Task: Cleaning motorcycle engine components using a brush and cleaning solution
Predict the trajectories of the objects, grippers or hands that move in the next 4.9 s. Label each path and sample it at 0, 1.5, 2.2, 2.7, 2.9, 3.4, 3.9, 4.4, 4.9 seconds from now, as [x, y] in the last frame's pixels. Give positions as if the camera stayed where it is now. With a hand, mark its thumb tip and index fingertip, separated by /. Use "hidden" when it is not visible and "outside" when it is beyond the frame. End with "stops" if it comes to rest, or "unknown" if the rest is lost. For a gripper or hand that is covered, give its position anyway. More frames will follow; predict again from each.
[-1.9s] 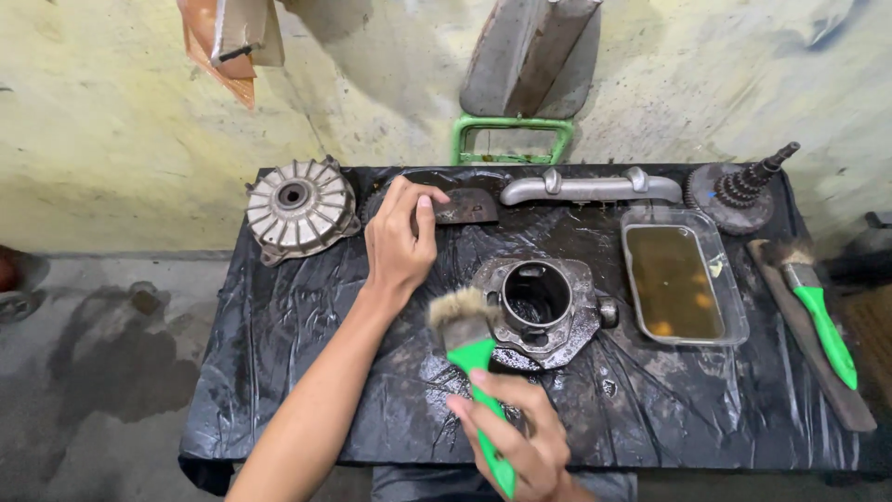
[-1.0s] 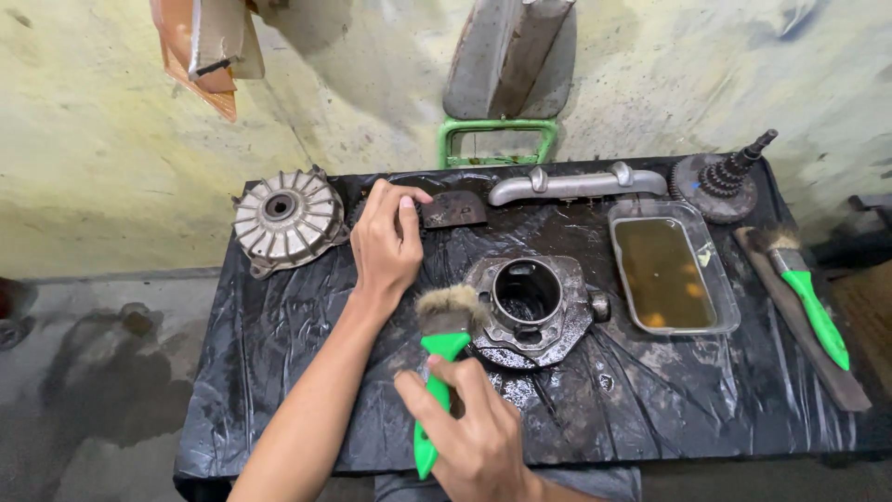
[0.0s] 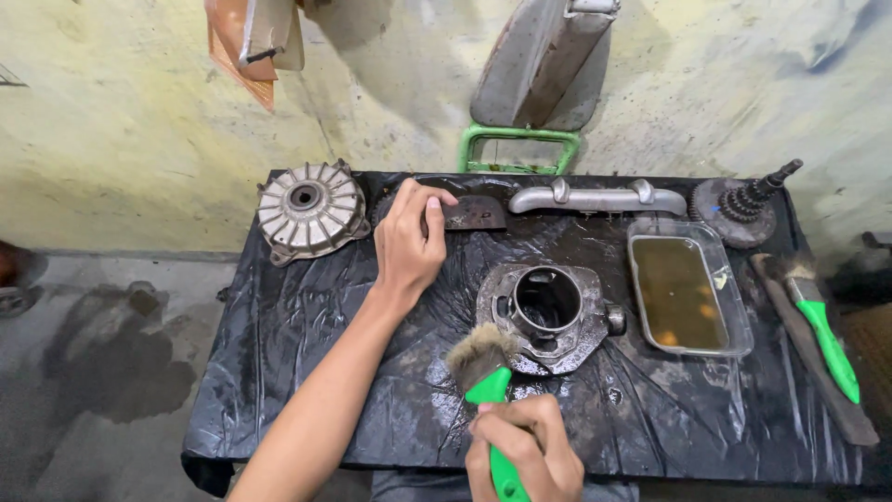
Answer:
green-handled paintbrush: [492, 404] [492, 297] [500, 395] [638, 430] [523, 421] [652, 397] [698, 383] [726, 376] [711, 377]
right hand: [482, 418]/[470, 424] [477, 321]/[460, 302] [489, 410]/[491, 403] [649, 431]/[674, 459] [530, 442]/[537, 450] [678, 418]/[677, 416] [716, 400]/[710, 388] [750, 388]/[753, 384] [735, 396]/[737, 383]

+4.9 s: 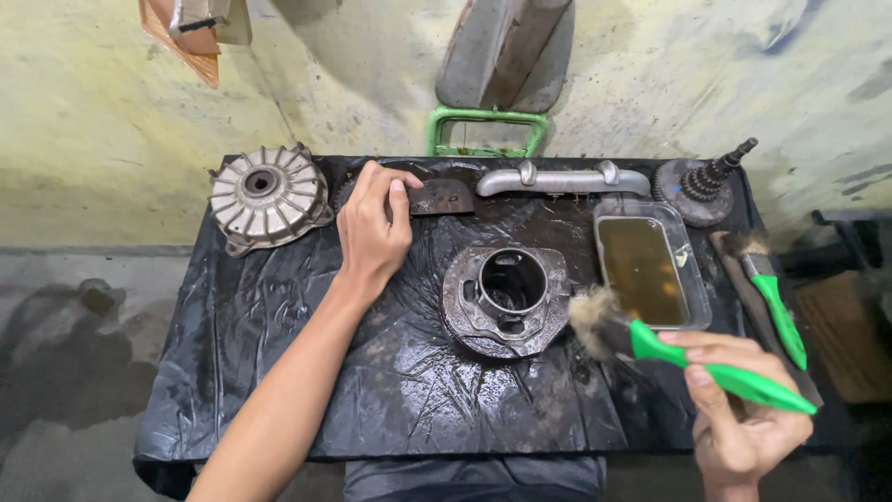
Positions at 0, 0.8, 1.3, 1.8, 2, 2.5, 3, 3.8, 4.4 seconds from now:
green-handled paintbrush: [672, 353] [661, 375] [629, 268] [668, 268] [640, 237] [617, 220] [654, 321] [648, 302] [735, 289]
right hand: [694, 370]/[696, 358] [681, 387]/[684, 385] [642, 257]/[663, 243] [690, 249]/[722, 243] [662, 227]/[692, 220] [636, 202]/[664, 194] [686, 311]/[716, 305] [679, 292]/[715, 295] [767, 284]/[804, 290]

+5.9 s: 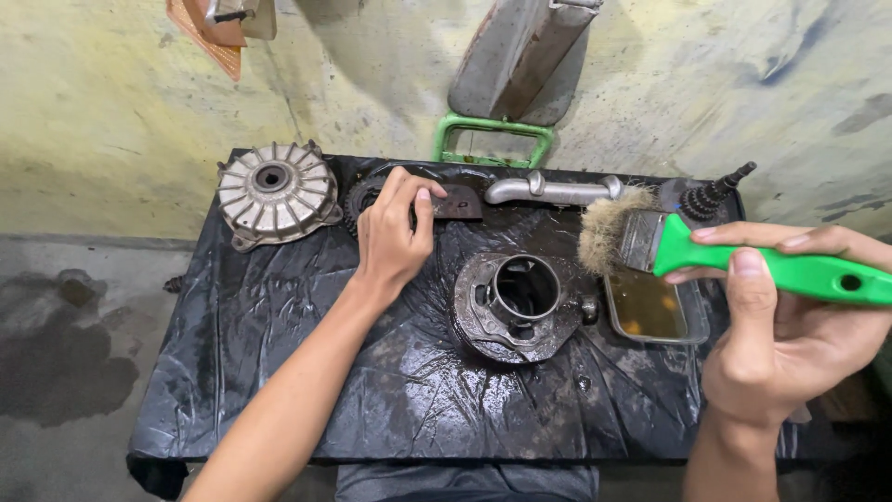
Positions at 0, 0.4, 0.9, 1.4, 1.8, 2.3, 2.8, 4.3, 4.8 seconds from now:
green-handled paintbrush: [708, 255] [669, 241] [672, 315] [636, 250] [678, 310] [617, 259] [650, 364] [535, 413] [479, 407]
right hand: [747, 245]/[798, 251] [690, 231]/[742, 231] [702, 307]/[740, 301] [664, 237]/[689, 239] [719, 302]/[746, 312] [641, 253]/[670, 258] [681, 362]/[712, 381] [546, 444]/[572, 464] [456, 450]/[482, 454]

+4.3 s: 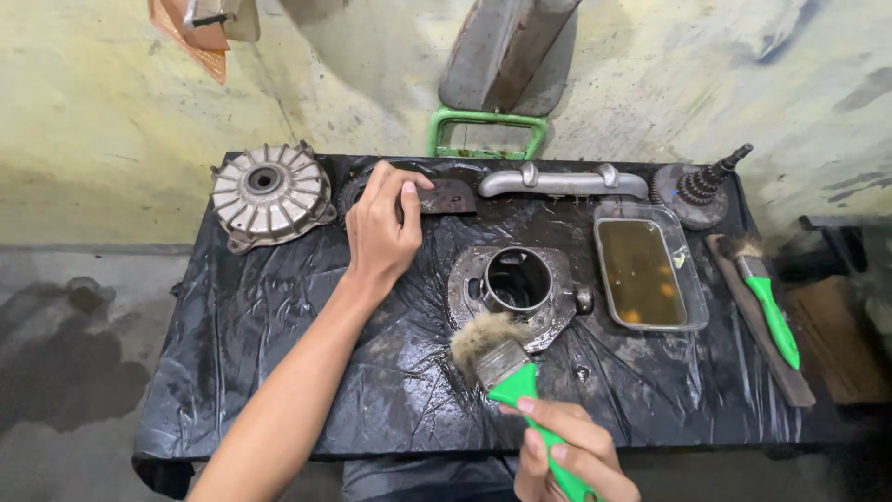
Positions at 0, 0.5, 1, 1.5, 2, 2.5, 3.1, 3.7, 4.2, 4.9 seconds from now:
green-handled paintbrush: [527, 404] [469, 401] [446, 380] [484, 227] [505, 195] [530, 185] [587, 192] [622, 200] [602, 191] [558, 203]
right hand: [538, 435]/[564, 455] [449, 443]/[471, 446] [438, 416]/[428, 409] [479, 221]/[501, 180] [510, 164]/[521, 132] [535, 152]/[541, 114] [603, 149]/[621, 128] [641, 154]/[663, 133] [630, 148]/[653, 133] [583, 161]/[598, 145]

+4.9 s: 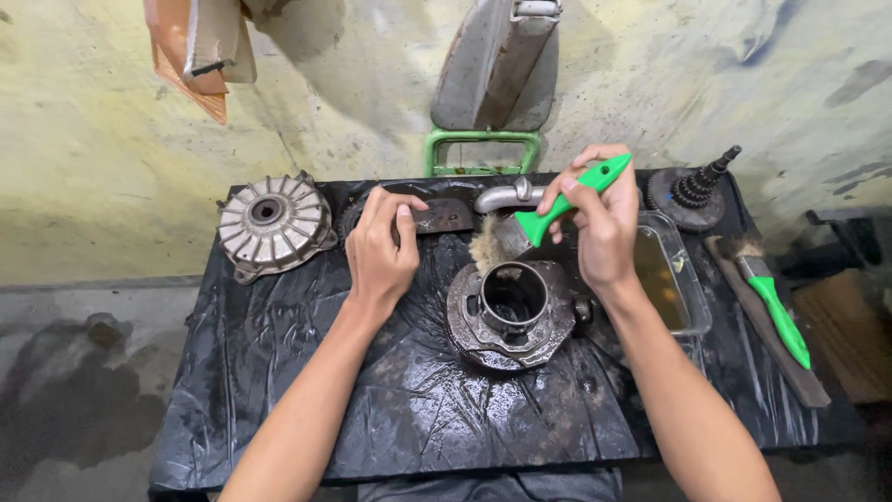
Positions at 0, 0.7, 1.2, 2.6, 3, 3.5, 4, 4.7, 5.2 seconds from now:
green-handled paintbrush: [546, 218] [574, 211] [472, 274] [455, 295] [470, 236] [461, 261] [457, 269] [478, 224] [469, 241]
right hand: [567, 176]/[581, 160] [599, 166]/[618, 154] [466, 254]/[456, 220] [434, 286]/[432, 267] [452, 215]/[450, 205] [450, 240]/[455, 225] [444, 239]/[449, 225] [471, 190]/[470, 169] [463, 207]/[459, 181]

